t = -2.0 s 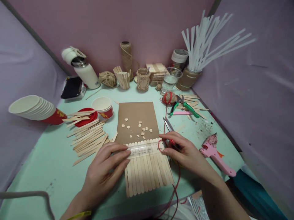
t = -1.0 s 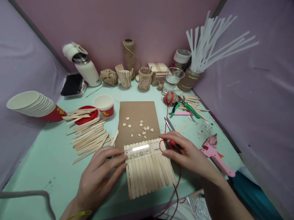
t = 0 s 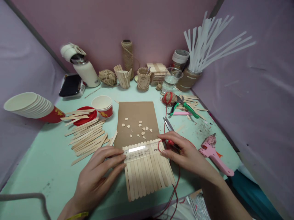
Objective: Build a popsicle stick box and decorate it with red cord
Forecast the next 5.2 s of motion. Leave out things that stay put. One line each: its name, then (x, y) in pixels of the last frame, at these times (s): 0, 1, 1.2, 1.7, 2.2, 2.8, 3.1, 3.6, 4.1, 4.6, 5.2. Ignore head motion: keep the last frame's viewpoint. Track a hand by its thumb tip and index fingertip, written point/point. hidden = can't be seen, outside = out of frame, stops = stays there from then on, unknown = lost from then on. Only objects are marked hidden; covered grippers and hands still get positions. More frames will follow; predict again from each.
clear plastic ruler: (139, 152) (139, 153) (139, 153) (138, 154) (137, 155) (137, 155) (136, 155) (137, 155) (136, 155) (137, 156) (134, 157)
red marker pen: (170, 143) (170, 143) (170, 143) (170, 144) (169, 144) (169, 144) (169, 144) (170, 144) (169, 143) (172, 142) (192, 148)
left hand: (120, 163)/(126, 157) (122, 162)/(127, 157) (122, 163)/(127, 156) (124, 150)/(126, 144) (130, 154)/(131, 153) (132, 155)/(132, 158) (131, 155)/(132, 159) (131, 155)/(132, 158) (132, 156)/(133, 158) (142, 136)/(142, 134) (147, 152)/(155, 145)
right hand: (162, 151)/(157, 138) (161, 153)/(157, 138) (162, 153)/(157, 139) (161, 153)/(156, 139) (160, 153)/(156, 139) (160, 152)/(155, 139) (160, 153)/(156, 139) (160, 152)/(156, 139) (160, 153)/(155, 139) (164, 151)/(160, 135) (189, 153)/(176, 142)

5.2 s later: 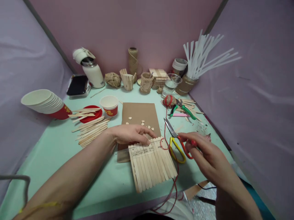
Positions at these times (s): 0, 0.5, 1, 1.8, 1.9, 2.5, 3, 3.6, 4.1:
red marker pen: (191, 142) (161, 169) (161, 168) (163, 164) stops
right hand: (188, 146)/(177, 137) (156, 163)/(150, 152) (155, 163)/(150, 152) (163, 153)/(153, 147) (162, 153)/(153, 147) (161, 154)/(152, 148) stops

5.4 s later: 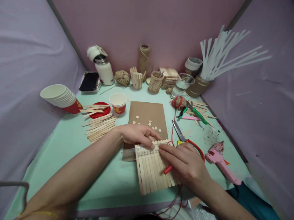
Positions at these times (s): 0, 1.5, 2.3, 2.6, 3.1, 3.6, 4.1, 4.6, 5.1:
red marker pen: (169, 169) (174, 174) (201, 131) (184, 129) (174, 130) (174, 131) (181, 130) (188, 130) (190, 129)
right hand: (170, 157)/(159, 151) (176, 160)/(164, 152) (203, 123)/(192, 129) (185, 121)/(178, 129) (173, 125)/(167, 131) (173, 126)/(168, 132) (180, 125)/(175, 132) (187, 125)/(182, 132) (187, 125)/(183, 132)

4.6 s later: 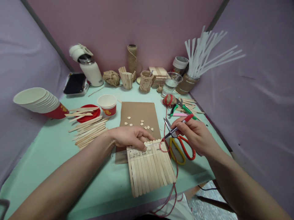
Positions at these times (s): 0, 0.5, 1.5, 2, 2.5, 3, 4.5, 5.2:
red marker pen: (177, 128) (179, 126) (163, 130) (177, 128) (163, 130) (159, 131) (162, 134) (162, 133)
left hand: (148, 153)/(158, 146) (148, 153)/(157, 145) (148, 154)/(157, 147) (148, 153)/(157, 146) (148, 154)/(157, 148) (147, 154)/(156, 148) (146, 153)/(157, 130) (137, 154)/(145, 133)
right hand: (176, 122)/(172, 129) (176, 122)/(173, 129) (160, 127)/(157, 132) (174, 124)/(171, 130) (161, 127)/(157, 132) (156, 129)/(153, 135) (155, 144)/(156, 131) (154, 144)/(156, 131)

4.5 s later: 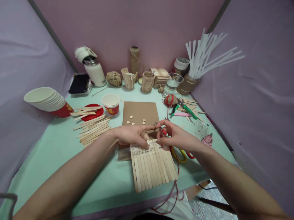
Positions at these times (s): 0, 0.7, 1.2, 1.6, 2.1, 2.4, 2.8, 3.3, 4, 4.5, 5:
red marker pen: (164, 131) (163, 131) (164, 131) (163, 131) (180, 116) (153, 132) (149, 132) (147, 132) (154, 133) (168, 130) (174, 130)
left hand: (149, 150)/(158, 129) (140, 150)/(147, 131) (139, 153)/(147, 133) (139, 153)/(147, 134) (139, 154)/(147, 134) (138, 154)/(148, 134) (138, 153)/(149, 135) (137, 153)/(148, 135) (138, 154)/(148, 136) (138, 154)/(147, 136) (137, 155)/(146, 134)
right hand: (157, 141)/(158, 129) (156, 141)/(157, 129) (157, 141)/(157, 130) (156, 141)/(157, 130) (178, 113)/(170, 113) (153, 130)/(146, 134) (149, 131)/(142, 135) (145, 132)/(138, 136) (153, 131)/(147, 136) (167, 128)/(162, 133) (170, 143)/(163, 137)

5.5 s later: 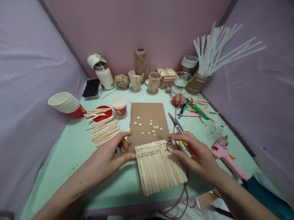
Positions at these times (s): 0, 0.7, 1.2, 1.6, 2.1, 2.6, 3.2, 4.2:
popsicle stick box: (160, 167) (160, 166) (160, 166) (160, 166) (160, 166) (160, 172) (158, 157) (153, 149)
clear plastic ruler: (147, 152) (107, 160) (129, 124) (141, 114) (143, 114) stops
red marker pen: (181, 134) (194, 138) (205, 143) (207, 146) (193, 156) (201, 168) (193, 156) (214, 138)
left hand: (134, 153)/(132, 135) (89, 164)/(96, 155) (135, 121)/(133, 115) (143, 112)/(141, 106) (134, 156)/(133, 146) (150, 180)/(135, 146) (148, 163)/(131, 129) (145, 159)/(128, 128)
right hand: (174, 150)/(170, 139) (185, 148)/(181, 138) (195, 150)/(192, 143) (196, 152)/(193, 146) (183, 160)/(181, 148) (181, 173)/(185, 155) (176, 157)/(181, 142) (204, 141)/(200, 131)

